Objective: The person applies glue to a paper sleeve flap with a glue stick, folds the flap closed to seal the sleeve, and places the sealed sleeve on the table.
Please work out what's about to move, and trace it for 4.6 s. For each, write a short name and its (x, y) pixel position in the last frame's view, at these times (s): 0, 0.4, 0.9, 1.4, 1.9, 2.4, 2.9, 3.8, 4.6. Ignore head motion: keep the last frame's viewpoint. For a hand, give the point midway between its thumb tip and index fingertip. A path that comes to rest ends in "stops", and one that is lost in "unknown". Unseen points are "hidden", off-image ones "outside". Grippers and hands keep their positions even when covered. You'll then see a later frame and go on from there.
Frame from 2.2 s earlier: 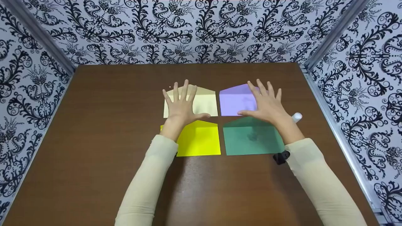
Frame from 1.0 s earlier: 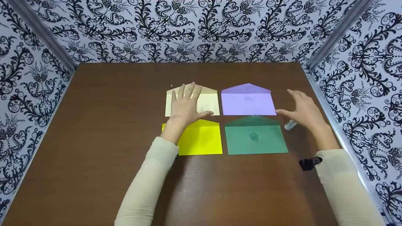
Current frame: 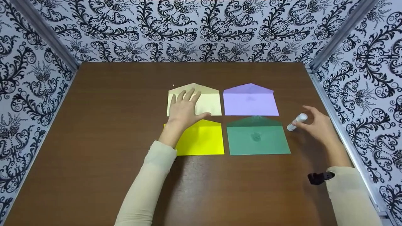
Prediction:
white glue stick: (297, 122) (297, 122) (297, 122) (296, 122) (296, 121) (293, 115) (284, 112) (244, 123) (228, 133)
translucent glue stick cap: (303, 117) (303, 117) (303, 117) (303, 117) (303, 114) (299, 107) (285, 101) (237, 115) (216, 129)
left hand: (206, 104) (205, 103) (206, 101) (208, 100) (210, 104) (211, 106) (213, 108) (219, 118) (222, 130)
right hand: (300, 116) (298, 119) (295, 122) (294, 124) (295, 123) (294, 116) (284, 114) (244, 125) (228, 135)

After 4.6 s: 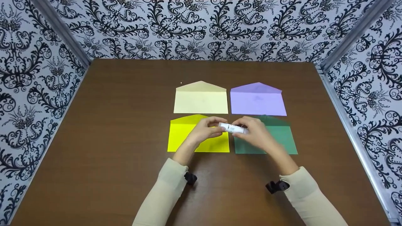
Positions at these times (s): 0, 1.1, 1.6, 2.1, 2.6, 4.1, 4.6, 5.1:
white glue stick: (234, 129) (231, 126) (230, 123) (297, 105) (287, 109) (266, 120) (265, 121) (261, 121)
translucent glue stick cap: (222, 126) (218, 124) (217, 121) (143, 103) (145, 104) hidden hidden hidden
left hand: (227, 127) (222, 126) (221, 122) (145, 104) (148, 104) (150, 124) (148, 121) (166, 114)
right hand: (234, 133) (230, 130) (229, 127) (297, 108) (288, 111) (267, 123) (266, 124) (261, 125)

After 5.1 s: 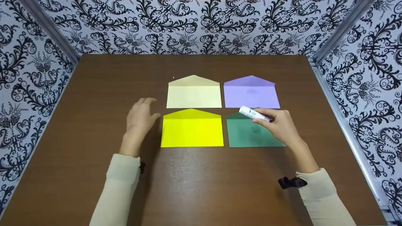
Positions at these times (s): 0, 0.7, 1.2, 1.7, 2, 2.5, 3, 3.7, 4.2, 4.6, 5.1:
white glue stick: (254, 114) (249, 116) (242, 117) (236, 120) (232, 121) (225, 121) (223, 121) (218, 119) (216, 118) stops
left hand: (158, 109) (181, 113) (191, 117) (205, 121) (211, 123) (219, 124) (217, 120) (211, 116) stops
right hand: (255, 118) (249, 119) (242, 120) (235, 123) (231, 124) (225, 124) (222, 125) (226, 124) stops

